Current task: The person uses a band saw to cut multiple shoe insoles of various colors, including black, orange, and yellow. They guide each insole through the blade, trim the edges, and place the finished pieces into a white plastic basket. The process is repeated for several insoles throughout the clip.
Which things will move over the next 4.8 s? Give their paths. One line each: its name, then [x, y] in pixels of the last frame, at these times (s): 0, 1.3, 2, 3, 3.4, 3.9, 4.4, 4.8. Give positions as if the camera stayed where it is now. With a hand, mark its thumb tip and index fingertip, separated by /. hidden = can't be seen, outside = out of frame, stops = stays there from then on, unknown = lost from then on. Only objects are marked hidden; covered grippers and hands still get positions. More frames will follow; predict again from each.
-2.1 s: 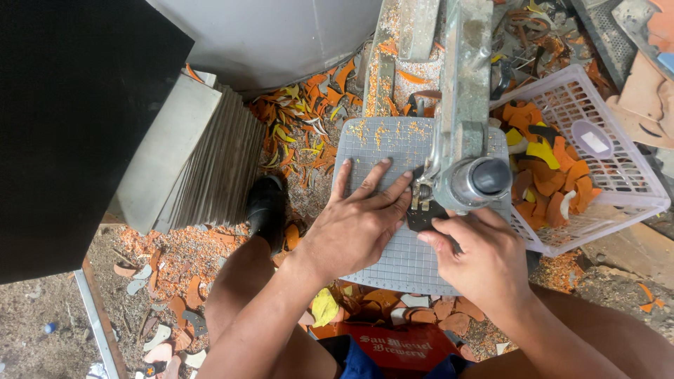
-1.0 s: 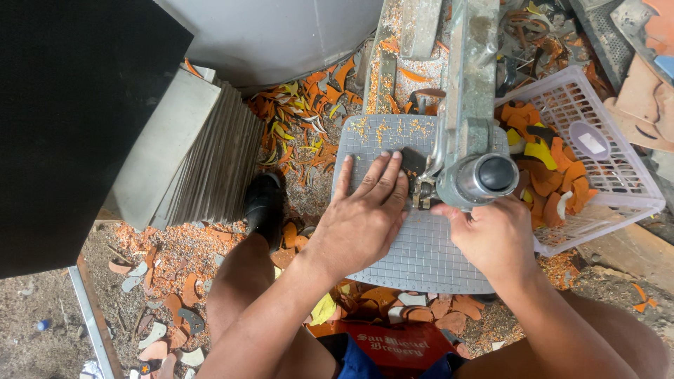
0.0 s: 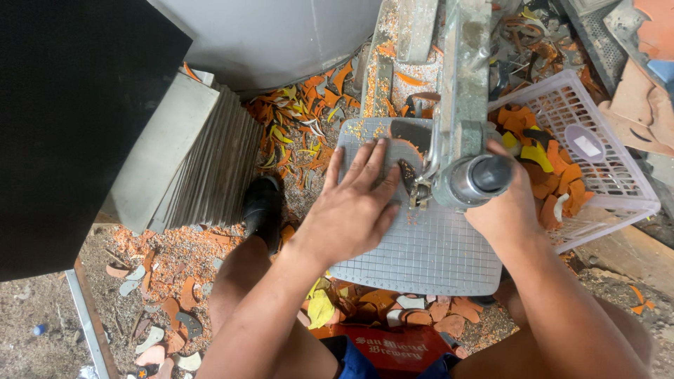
black curved insole piece: [411, 141] [578, 118] hidden [555, 146] stops
yellow curved insole piece: hidden hidden hidden [549, 240] [446, 245] [425, 233] [420, 224] [420, 224]
left hand: [394, 207]/[394, 166] [345, 180]/[341, 147] [370, 209]/[359, 153] [377, 209]/[377, 180] [418, 284]/[422, 245] [412, 275]/[411, 245] [408, 265]/[406, 235] [409, 266]/[406, 236]
right hand: [454, 177]/[458, 158] [598, 134]/[611, 140] [460, 240]/[466, 239] [591, 245]/[600, 218] [468, 241]/[471, 214] [436, 257]/[449, 226] [426, 255]/[436, 230] [425, 254]/[435, 230]

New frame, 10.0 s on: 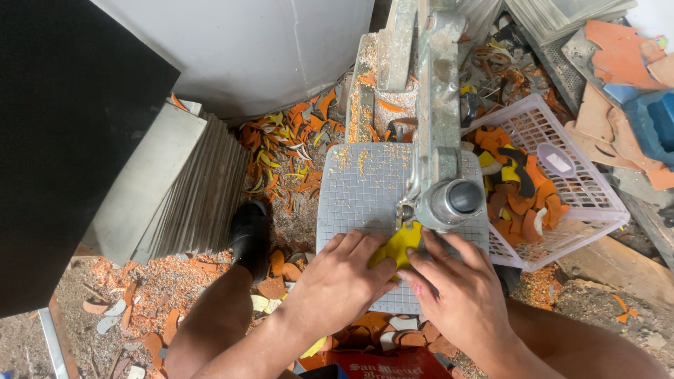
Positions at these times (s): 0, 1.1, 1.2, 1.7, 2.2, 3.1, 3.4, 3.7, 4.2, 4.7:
yellow curved insole piece: [399, 245] [398, 245] [398, 244] [401, 244] [405, 244] [409, 233] [408, 230] [406, 227] [404, 213] [396, 200]
left hand: [391, 290]/[384, 269] [388, 282]/[387, 259] [390, 283]/[389, 260] [405, 279]/[401, 253] [416, 275]/[405, 251] [399, 286]/[390, 211] [403, 283]/[390, 208] [403, 281]/[389, 208] [407, 272]/[387, 201] [406, 268]/[382, 198]
right hand: [406, 275]/[414, 256] [417, 267]/[413, 253] [422, 267]/[413, 252] [431, 261]/[420, 244] [436, 254]/[423, 231] [409, 260]/[422, 245] [413, 255]/[421, 238] [418, 248]/[424, 234] [423, 240]/[430, 232] [423, 231]/[428, 219]

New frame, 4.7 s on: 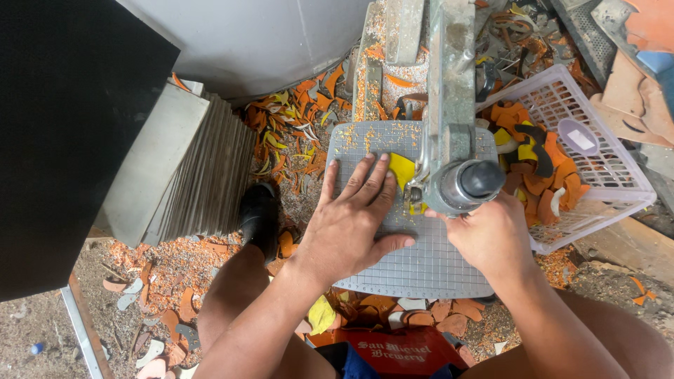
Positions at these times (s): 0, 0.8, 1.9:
yellow curved insole piece: [403, 177] [400, 167] [548, 144]
left hand: [413, 246]/[389, 175] [412, 238]/[387, 168] [316, 128]/[303, 102]
right hand: [431, 210]/[436, 198] [453, 206]/[455, 198] [547, 176]/[606, 136]

